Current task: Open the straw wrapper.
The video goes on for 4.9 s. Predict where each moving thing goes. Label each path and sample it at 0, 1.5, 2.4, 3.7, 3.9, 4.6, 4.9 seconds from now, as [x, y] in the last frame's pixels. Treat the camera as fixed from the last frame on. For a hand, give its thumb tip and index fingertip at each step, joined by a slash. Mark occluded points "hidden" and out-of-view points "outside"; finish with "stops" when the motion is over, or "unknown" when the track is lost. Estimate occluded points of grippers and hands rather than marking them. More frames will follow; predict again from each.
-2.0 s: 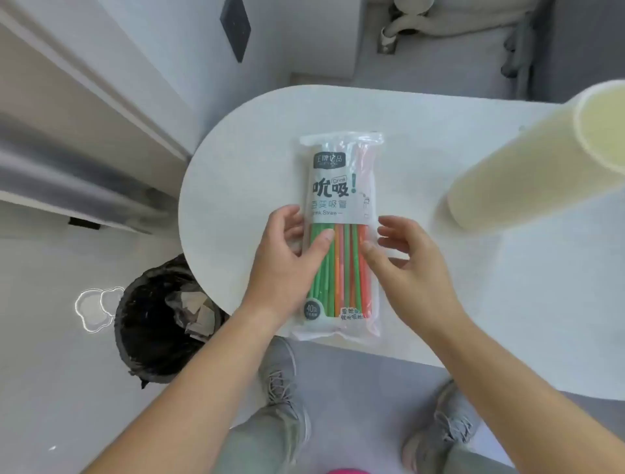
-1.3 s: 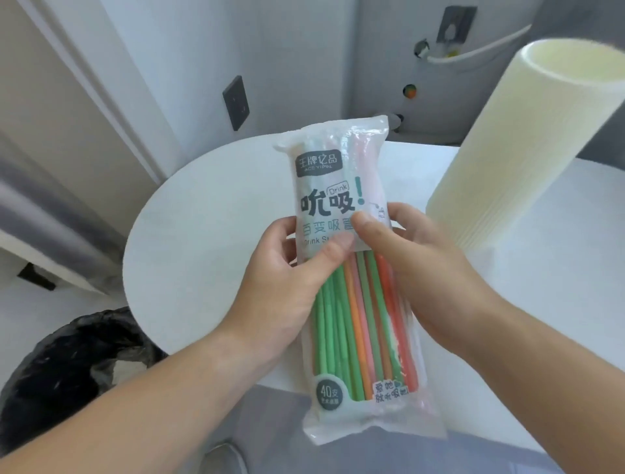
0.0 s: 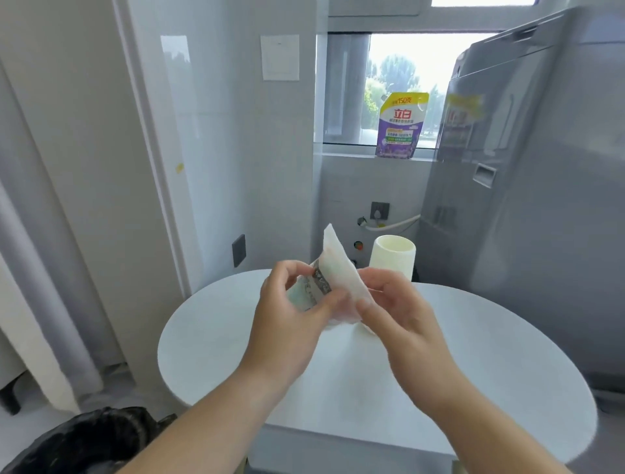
plastic straw packet: [327, 288] [323, 316] [322, 310] [334, 318] [331, 319] [299, 266] [314, 244]
left hand: [343, 296]/[319, 279] [342, 327]/[340, 325] [342, 319]/[343, 331] [327, 310]/[320, 308] [313, 306]/[314, 330] [332, 271]/[329, 258] [362, 292]/[353, 259]
right hand: [357, 298]/[350, 286] [348, 317]/[337, 331] [343, 316]/[336, 331] [381, 312]/[358, 295] [395, 317]/[372, 296] [403, 310]/[366, 305] [374, 324]/[348, 305]

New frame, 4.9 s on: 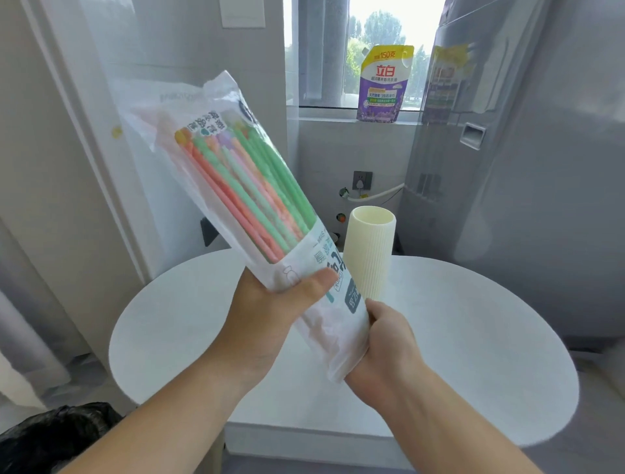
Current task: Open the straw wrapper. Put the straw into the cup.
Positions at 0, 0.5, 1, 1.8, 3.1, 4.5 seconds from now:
plastic straw packet: [269, 220] [218, 237] [217, 273] [200, 283] [178, 286] [208, 280]
bunch of green and orange straws: hidden hidden [352, 290] [328, 270] [432, 207] [390, 203]
left hand: [328, 277]/[320, 236] [292, 270]/[296, 252] [273, 271]/[283, 262] [247, 266]/[268, 266] [222, 264]/[246, 260] [251, 264]/[272, 263]
right hand: [348, 308]/[319, 288] [361, 297]/[343, 304] [371, 283]/[364, 293] [405, 244]/[401, 264] [500, 170]/[474, 185] [384, 177]/[392, 192]

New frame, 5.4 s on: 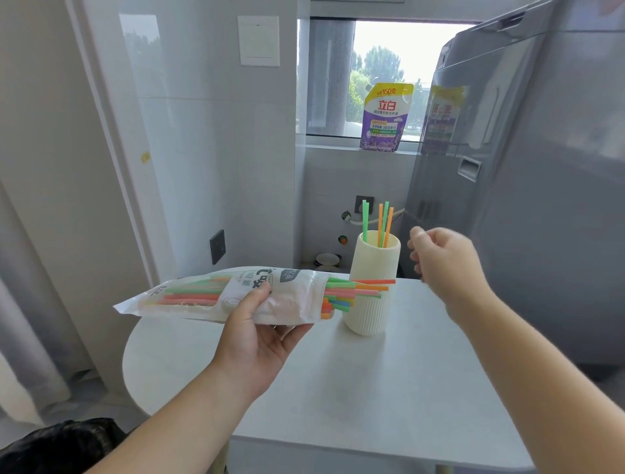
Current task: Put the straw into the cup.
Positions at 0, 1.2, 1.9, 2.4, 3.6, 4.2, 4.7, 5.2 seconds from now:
plastic straw packet: [229, 296] [201, 299] [209, 299] [203, 302] [238, 299] [239, 298] [233, 296] [230, 295]
bunch of red, orange, pink and green straws: [352, 286] [334, 278] [351, 284] [381, 262] [474, 196] [380, 220] [379, 231] [379, 230]
bunch of red and green straws: hidden hidden hidden hidden [366, 291] [366, 294] [363, 293] [348, 295]
left hand: [274, 284]/[291, 282] [252, 280]/[265, 277] [259, 284]/[269, 278] [254, 282]/[266, 278] [286, 287]/[294, 283] [285, 288]/[294, 282] [279, 286]/[290, 282] [280, 285]/[291, 283]
right hand: [416, 228]/[409, 248] [398, 269]/[390, 279] [380, 270]/[354, 272] [415, 236]/[388, 253] [498, 158]/[481, 180] [369, 192]/[379, 209] [392, 194]/[390, 206] [360, 293]/[367, 305]

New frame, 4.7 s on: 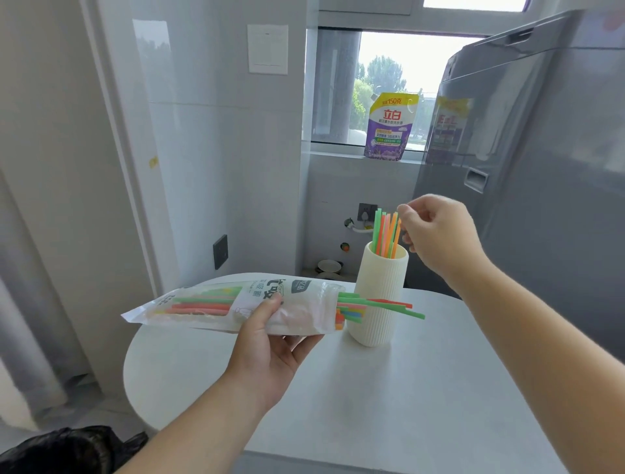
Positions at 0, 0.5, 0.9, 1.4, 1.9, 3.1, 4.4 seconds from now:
plastic straw packet: [239, 305] [237, 304] [229, 302] [211, 300] [219, 303] [229, 306] [237, 299]
bunch of red and green straws: [371, 304] [356, 306] [356, 301] [359, 292] [372, 294] [459, 211] [394, 247]
left hand: [286, 296]/[297, 292] [288, 295]/[299, 293] [281, 292]/[293, 287] [267, 287]/[277, 280] [274, 292]/[283, 285] [280, 294]/[288, 289] [294, 294]/[303, 287]
right hand: [403, 204]/[399, 217] [369, 305]/[375, 317] [377, 303]/[378, 310] [402, 290]/[381, 307] [382, 282]/[370, 285] [448, 197]/[444, 214] [361, 312]/[359, 313]

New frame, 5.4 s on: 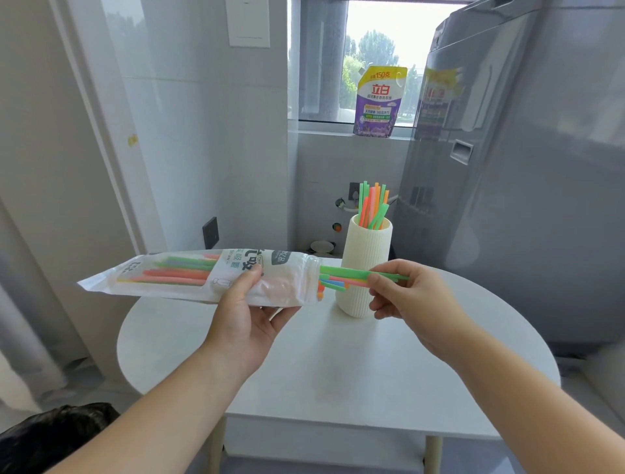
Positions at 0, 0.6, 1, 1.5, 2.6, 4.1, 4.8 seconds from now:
bunch of green, blue, yellow and pink straws: [342, 276] [342, 273] [345, 268] [349, 263] [387, 234] [432, 161] [373, 214]
left hand: [265, 266]/[272, 259] [259, 263]/[265, 254] [258, 263]/[264, 254] [260, 264]/[268, 258] [251, 261]/[256, 256] [262, 266]/[271, 258] [266, 269]/[273, 261]
right hand: [369, 278]/[366, 278] [384, 273]/[378, 269] [364, 271]/[350, 277] [373, 250]/[361, 252] [405, 213]/[399, 219] [429, 137]/[438, 149] [363, 175]/[381, 179]

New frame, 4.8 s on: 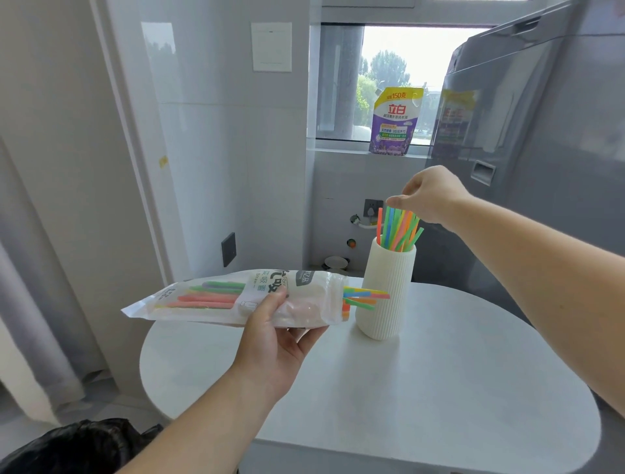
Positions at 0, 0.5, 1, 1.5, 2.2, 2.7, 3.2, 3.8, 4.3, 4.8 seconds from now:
plastic straw packet: [241, 298] [238, 299] [247, 298] [235, 297] [227, 296] [225, 296] [222, 297] [231, 298] [228, 300] [221, 304]
bunch of yellow, green and blue straws: [362, 295] [361, 296] [376, 303] [365, 302] [363, 301] [364, 299] [365, 297] [369, 292] [401, 268] [450, 256]
left hand: [290, 289]/[296, 281] [291, 289]/[296, 281] [301, 292]/[313, 286] [291, 288]/[299, 280] [284, 286]/[291, 277] [281, 284]/[286, 277] [277, 283]/[282, 275] [286, 286]/[288, 279] [280, 285]/[289, 278] [270, 286]/[279, 281]
right hand: [386, 197]/[404, 200] [403, 236]/[403, 263] [362, 301]/[363, 298] [374, 302]/[373, 299] [388, 296]/[388, 301] [410, 286]/[401, 283] [386, 308]/[373, 305] [379, 276]/[372, 274] [418, 244]/[406, 258] [485, 227]/[471, 238]

